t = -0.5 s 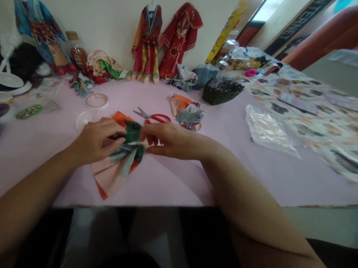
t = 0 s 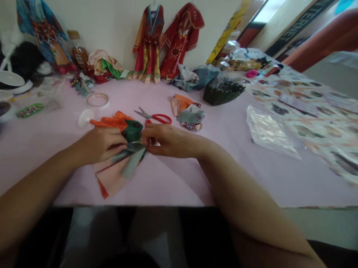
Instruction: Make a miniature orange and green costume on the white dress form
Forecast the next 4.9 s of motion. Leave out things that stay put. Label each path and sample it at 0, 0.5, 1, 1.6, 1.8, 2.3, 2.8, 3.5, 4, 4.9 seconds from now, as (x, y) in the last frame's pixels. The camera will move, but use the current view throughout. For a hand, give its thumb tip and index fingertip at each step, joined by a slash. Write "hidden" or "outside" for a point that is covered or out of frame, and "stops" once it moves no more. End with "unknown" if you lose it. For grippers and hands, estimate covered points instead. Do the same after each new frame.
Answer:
white dress form with orange and green skirt: (120, 132) (121, 132) (120, 134) (117, 140) stops
pink and grey pleated fabric piece: (118, 166) (119, 164) (115, 167) (118, 142) (115, 146) (117, 153) (117, 155) (114, 142) (113, 142) (112, 144)
left hand: (124, 144)/(126, 148) (137, 165)/(121, 158) (126, 154)/(119, 161) (122, 144)/(126, 143) (123, 148)/(124, 150) (126, 158)/(129, 160) (127, 159)/(130, 161) (123, 140)/(119, 145) (121, 138)/(116, 146) unknown
right hand: (149, 147)/(150, 149) (145, 146)/(144, 144) (145, 148)/(139, 148) (144, 144)/(144, 144) (147, 141)/(144, 140) (146, 144)/(142, 144) (145, 148)/(143, 151) (144, 143)/(146, 145) (143, 141)/(143, 144) (141, 140)/(143, 143)

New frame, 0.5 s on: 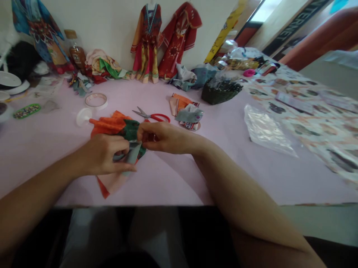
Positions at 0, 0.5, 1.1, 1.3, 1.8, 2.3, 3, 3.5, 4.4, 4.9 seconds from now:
white dress form with orange and green skirt: (119, 132) (118, 134) (116, 140) stops
pink and grey pleated fabric piece: (117, 165) (114, 168) (116, 143) (113, 146) (115, 153) (116, 155) (113, 142) (111, 142) stops
left hand: (135, 165)/(120, 158) (125, 155)/(118, 161) (121, 144)/(124, 143) (121, 148)/(122, 150) (125, 158)/(128, 160) (126, 159)/(129, 161) (121, 140)/(118, 145) (120, 138)/(115, 146) unknown
right hand: (144, 146)/(143, 144) (144, 148)/(138, 148) (142, 144)/(143, 144) (145, 141)/(142, 140) (145, 144)/(141, 144) (143, 148)/(142, 151) (142, 143)/(144, 144) (141, 141)/(141, 144) (140, 139)/(141, 143) (140, 136)/(142, 138)

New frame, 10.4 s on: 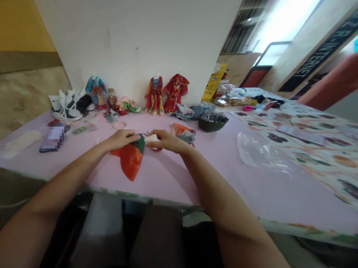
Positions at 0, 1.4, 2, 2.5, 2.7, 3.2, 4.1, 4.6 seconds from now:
white dress form with orange and green skirt: (129, 149) (130, 152) (136, 145) (136, 147) (136, 146) (140, 145) (159, 143) (156, 142)
left hand: (140, 135)/(130, 141) (136, 136)/(135, 137) (140, 140)/(139, 129) (137, 136)/(136, 139) (132, 132)/(131, 131) (145, 143)/(145, 130) (152, 137)/(150, 135) (146, 126)/(150, 124)
right hand: (145, 145)/(148, 141) (144, 149)/(146, 144) (148, 140)/(152, 137) (149, 141)/(151, 137) (147, 137)/(155, 137) (157, 127)/(154, 130) (165, 116)/(165, 118) (165, 117)/(160, 116)

